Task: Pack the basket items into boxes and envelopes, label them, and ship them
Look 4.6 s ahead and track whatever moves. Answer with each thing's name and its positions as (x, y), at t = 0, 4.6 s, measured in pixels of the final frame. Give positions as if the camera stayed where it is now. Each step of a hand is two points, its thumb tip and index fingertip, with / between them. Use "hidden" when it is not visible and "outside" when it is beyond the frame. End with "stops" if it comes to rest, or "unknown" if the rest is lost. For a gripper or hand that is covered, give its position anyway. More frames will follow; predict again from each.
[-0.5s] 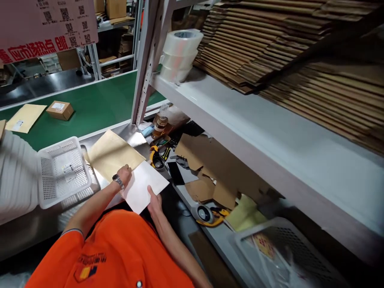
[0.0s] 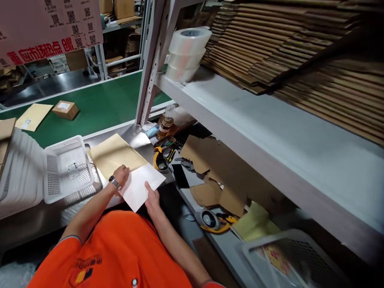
tan padded envelope: (116, 158) (121, 166)
left hand: (129, 171)/(129, 174) (115, 196)/(112, 185)
right hand: (145, 181)/(146, 181) (130, 185)/(130, 186)

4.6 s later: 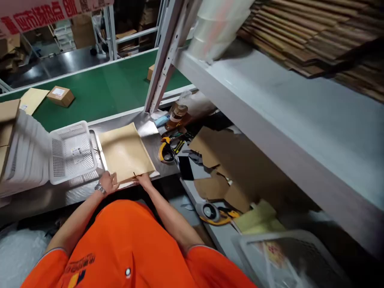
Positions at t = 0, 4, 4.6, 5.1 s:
left hand: (118, 182)/(115, 171) (131, 190)/(136, 178) (116, 180)/(119, 178) (84, 159)/(81, 152)
right hand: (133, 173)/(133, 174) (146, 169)/(147, 167) (140, 173)/(154, 166) (129, 179)/(140, 170)

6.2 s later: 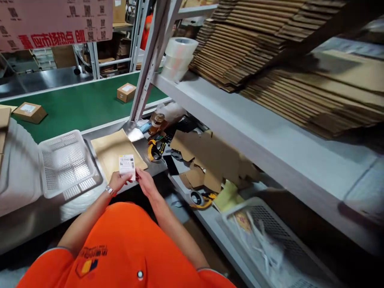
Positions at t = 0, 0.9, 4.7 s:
white shipping label: (127, 166) (154, 185) (125, 169)
left hand: (132, 176)/(132, 177) (154, 191)/(154, 191) (110, 186)/(109, 188)
right hand: (136, 168)/(130, 172) (167, 199)/(160, 198) unknown

